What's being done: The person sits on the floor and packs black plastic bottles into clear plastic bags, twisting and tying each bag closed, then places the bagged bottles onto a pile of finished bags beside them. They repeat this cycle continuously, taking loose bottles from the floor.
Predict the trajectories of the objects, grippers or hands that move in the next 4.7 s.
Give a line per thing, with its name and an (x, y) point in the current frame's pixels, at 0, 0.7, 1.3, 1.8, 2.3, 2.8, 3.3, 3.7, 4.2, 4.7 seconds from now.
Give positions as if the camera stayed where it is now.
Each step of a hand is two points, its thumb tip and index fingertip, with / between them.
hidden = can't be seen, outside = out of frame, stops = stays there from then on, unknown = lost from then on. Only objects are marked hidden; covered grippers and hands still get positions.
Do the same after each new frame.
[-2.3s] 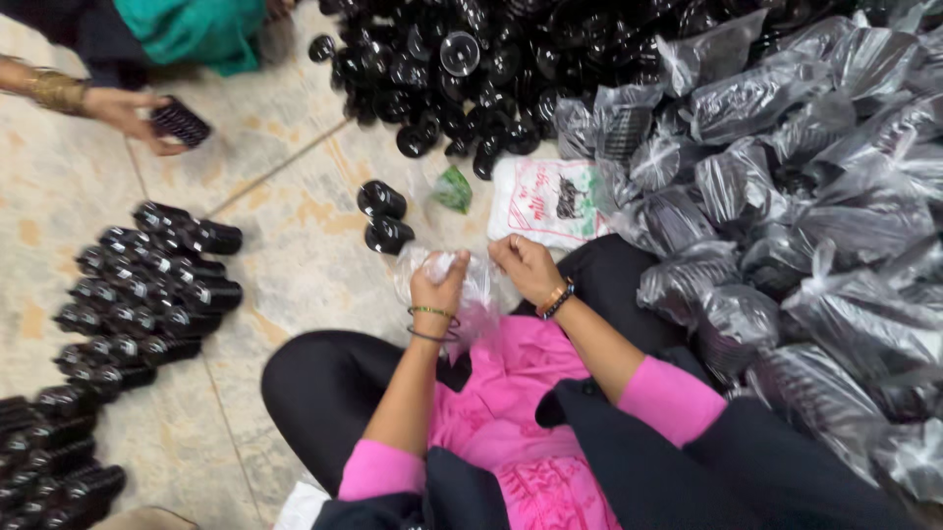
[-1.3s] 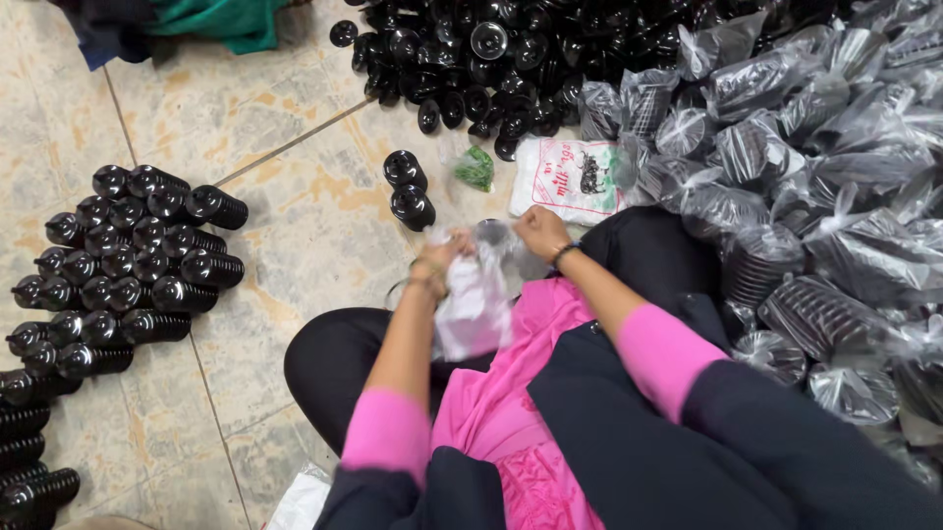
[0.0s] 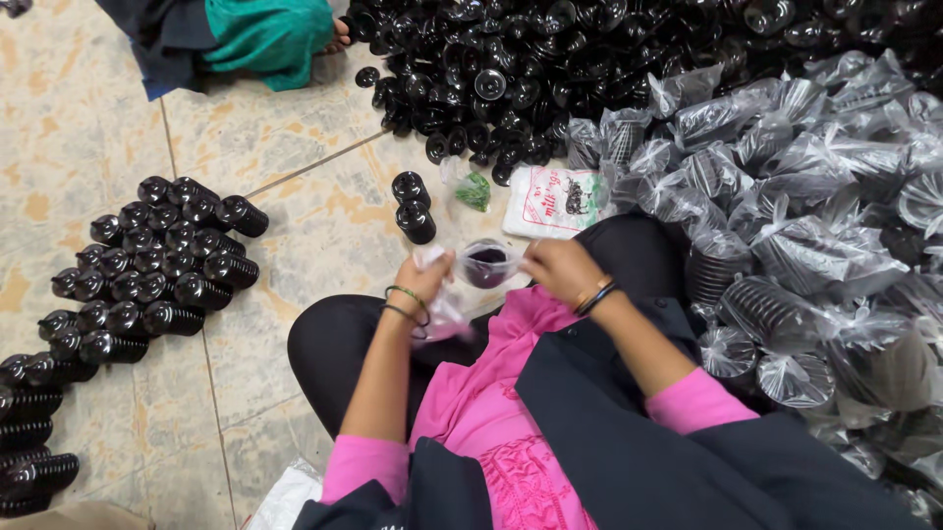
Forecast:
bunch of clear plastic bags: (439, 302) (468, 320) (466, 325) (465, 334) (464, 330) (463, 327) (454, 308) (458, 328) (461, 333) (466, 337)
black ribbed plastic bottle: (485, 265) (503, 324) (498, 322) (486, 308) (477, 291) (484, 279) (491, 301) (494, 306) (483, 300) (486, 291)
left hand: (453, 248)/(453, 262) (489, 283)/(473, 287) (483, 290)/(468, 293) (487, 290)/(481, 290) (478, 277)/(470, 286) (467, 275)/(475, 277) (485, 292)/(481, 286) (487, 294)/(473, 296) (477, 285)/(471, 291) (467, 281)/(453, 282)
right hand: (520, 268)/(525, 266) (496, 299)/(489, 277) (495, 296)/(492, 294) (492, 296)/(493, 289) (490, 290)/(494, 286) (494, 304)/(493, 298) (495, 295)/(491, 285) (497, 306)/(494, 301) (495, 296)/(498, 288) (503, 275)/(507, 276)

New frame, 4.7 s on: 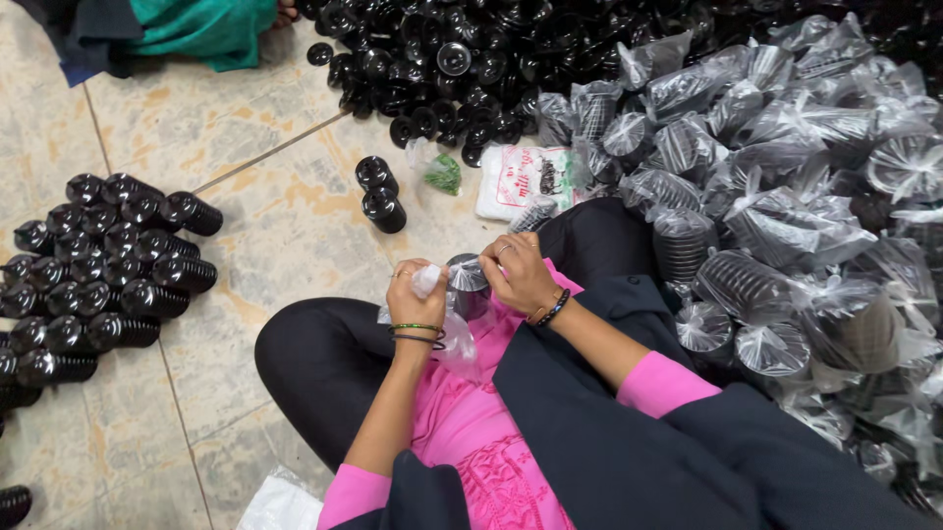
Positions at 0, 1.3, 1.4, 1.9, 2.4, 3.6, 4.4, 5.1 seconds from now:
bunch of clear plastic bags: (446, 327) (439, 304) (444, 300) (442, 286) (455, 305) (442, 318) (441, 288) (447, 323)
black ribbed plastic bottle: (467, 283) hidden hidden (552, 177) stops
black ribbed plastic bottle: (385, 209) (394, 213) (423, 227) (438, 233) (456, 240) (456, 240) (440, 246) (459, 281)
left hand: (444, 269)/(429, 272) (397, 251)/(408, 256) (415, 250)/(420, 252) (431, 241)/(431, 238) (432, 251)/(438, 265) (439, 256)/(440, 260) (410, 213)/(420, 216) (440, 256)/(450, 263)
right hand: (481, 261)/(485, 261) (392, 234)/(382, 217) (415, 247)/(411, 233) (451, 246)/(449, 243) (466, 241)/(466, 251) (479, 229)/(485, 236) (452, 214)/(454, 223) (479, 299)/(473, 294)

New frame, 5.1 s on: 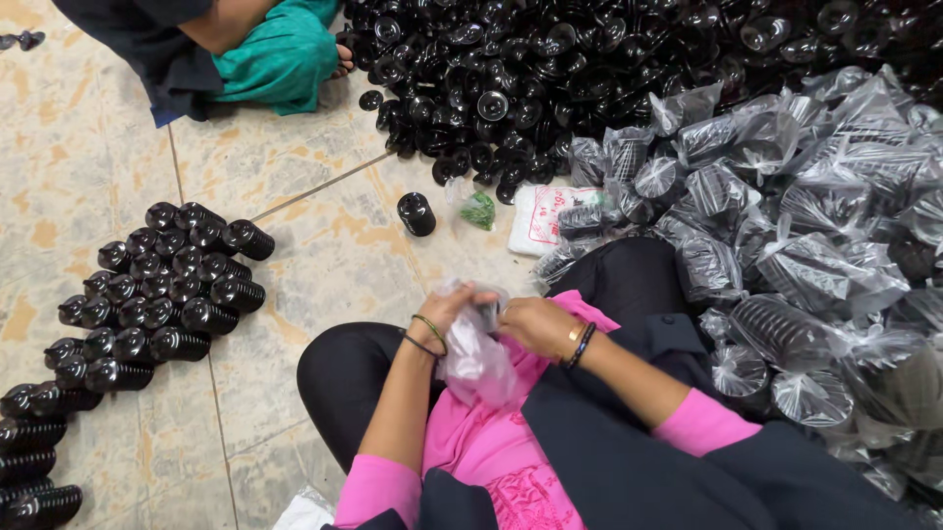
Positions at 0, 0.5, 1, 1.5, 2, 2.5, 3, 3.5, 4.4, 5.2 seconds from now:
bunch of clear plastic bags: (474, 353) (465, 334) (469, 350) (435, 321) (487, 355) (477, 360) (463, 360) (455, 352) (484, 375) (477, 368)
black ribbed plastic bottle: (489, 312) (503, 307) (500, 309) (510, 321) (487, 289) (494, 297) (506, 333) (503, 322) stops
left hand: (471, 287)/(480, 294) (503, 311)/(487, 313) (491, 299)/(478, 308) (494, 322)/(492, 312) (488, 299)/(484, 300) (470, 290)/(473, 294) (501, 311)/(491, 311) (491, 303)/(484, 307) (486, 300)/(483, 301) (484, 300)/(485, 300)
right hand: (507, 331)/(502, 326) (501, 312)/(503, 293) (510, 309)/(514, 303) (509, 313)/(510, 311) (502, 311)/(501, 299) (515, 307)/(517, 304) (511, 309)/(506, 299) (504, 309)/(506, 303) (505, 312)/(505, 300) (492, 299)/(495, 296)

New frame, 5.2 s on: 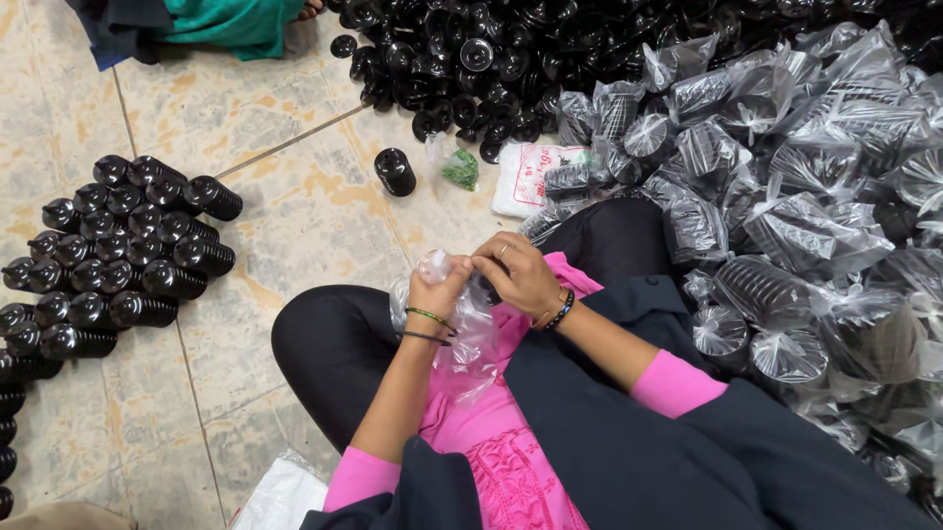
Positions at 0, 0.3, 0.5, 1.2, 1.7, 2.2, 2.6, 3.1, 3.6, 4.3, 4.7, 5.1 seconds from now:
bunch of clear plastic bags: (460, 331) (438, 317) (440, 307) (472, 319) (467, 300) (458, 288) (459, 328) (468, 392) (466, 299) (465, 307) (441, 292) (438, 304)
black ribbed plastic bottle: (483, 283) (477, 262) (552, 194) (604, 128) (646, 74) stops
black ribbed plastic bottle: (395, 171) (395, 171) (395, 171) (395, 171) (429, 204) (451, 222) (473, 240) (473, 240) (473, 252) (472, 253) (472, 282) (472, 256)
left hand: (466, 263)/(468, 263) (456, 258)/(446, 258) (436, 231)/(435, 233) (457, 247)/(456, 249) (438, 240)/(440, 244) (448, 231)/(448, 243) (450, 259)/(464, 272) (447, 353)/(438, 364) (466, 253)/(459, 253) (454, 249)/(450, 252) (445, 231)/(451, 230) (439, 243)/(444, 254)
right hand: (475, 261)/(479, 258) (495, 244)/(499, 243) (594, 145)/(583, 146) (537, 131)/(548, 133) (427, 221)/(417, 206) (467, 248)/(461, 236) (480, 242)/(483, 259) (529, 340)/(528, 343) (483, 221)/(489, 229) (482, 258)/(478, 232) (487, 226)/(480, 223) (507, 264)/(509, 259)

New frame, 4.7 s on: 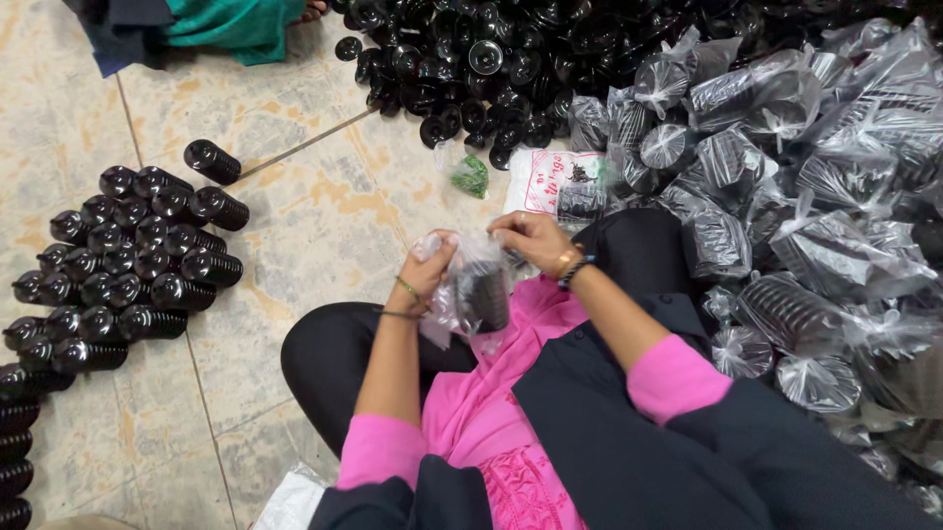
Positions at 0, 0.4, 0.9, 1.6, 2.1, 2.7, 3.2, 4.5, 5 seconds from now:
bunch of clear plastic bags: (449, 302) (447, 313) (467, 338) (454, 347) (472, 355) (449, 341) (476, 341) (457, 338) (454, 352)
black ribbed plastic bottle: (482, 294) (482, 267) (506, 321) (484, 315) (488, 303) (481, 289) (512, 319) (500, 321) (497, 328)
left hand: (454, 239)/(460, 238) (448, 251)/(452, 261) (490, 287)/(479, 291) (485, 292)/(476, 292) (474, 283)/(473, 285) (457, 276)/(442, 279) (500, 283)/(488, 282) (493, 297)/(482, 299) (492, 308)/(483, 306)
right hand: (497, 235)/(489, 231) (517, 272)/(519, 267) (496, 282)/(487, 270) (491, 297)/(493, 294) (493, 288)/(491, 275) (509, 266)/(514, 263) (506, 267)/(512, 267) (504, 300)/(498, 291) (501, 313)/(500, 309)

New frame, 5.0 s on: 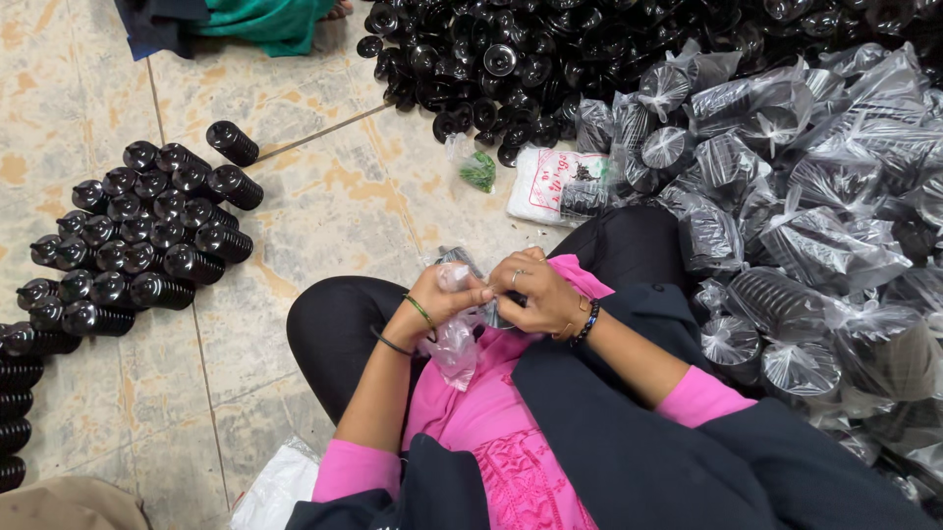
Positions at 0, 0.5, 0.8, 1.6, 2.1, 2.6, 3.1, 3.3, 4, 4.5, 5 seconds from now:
bunch of clear plastic bags: (452, 336) (446, 316) (458, 337) (461, 322) (428, 324) (260, 382) (268, 336) (305, 330) (257, 321) (325, 290) (321, 345)
black ribbed plastic bottle: (497, 306) (506, 297) (501, 289) (466, 268) (498, 216) hidden hidden hidden hidden (496, 218) (496, 218)
cluster of black ribbed plastic bottles: (202, 243) (202, 243) (202, 243) (202, 243) (202, 243) (202, 243) (211, 231) (257, 221) (387, 224) stops
black ribbed plastic bottle: (233, 143) (233, 143) (233, 143) (233, 143) (233, 143) (233, 143) (233, 143) (233, 143) (241, 143) (331, 163) (436, 196)
black ribbed plastic bottle: hidden hidden hidden hidden hidden (70, 202) (70, 202) (70, 202) (157, 205) (292, 184) (401, 194)
left hand: (492, 295)/(483, 293) (494, 293)/(484, 294) (478, 280)/(474, 277) (480, 293)/(458, 270) (449, 249)/(440, 236) (186, 336)/(194, 340) (196, 286)/(225, 275) (257, 272)/(283, 264) (255, 253)/(197, 260) (352, 235)/(328, 216) (378, 325)/(370, 285)
right hand: (500, 299)/(500, 294) (503, 290)/(504, 283) (493, 292)/(493, 278) (495, 230)/(494, 209) (523, 233)/(529, 218) (230, 207)/(218, 179) (226, 244)/(220, 211) (287, 234)/(276, 201) (273, 175)/(256, 125) (353, 186)/(324, 166) (431, 185)/(428, 147)

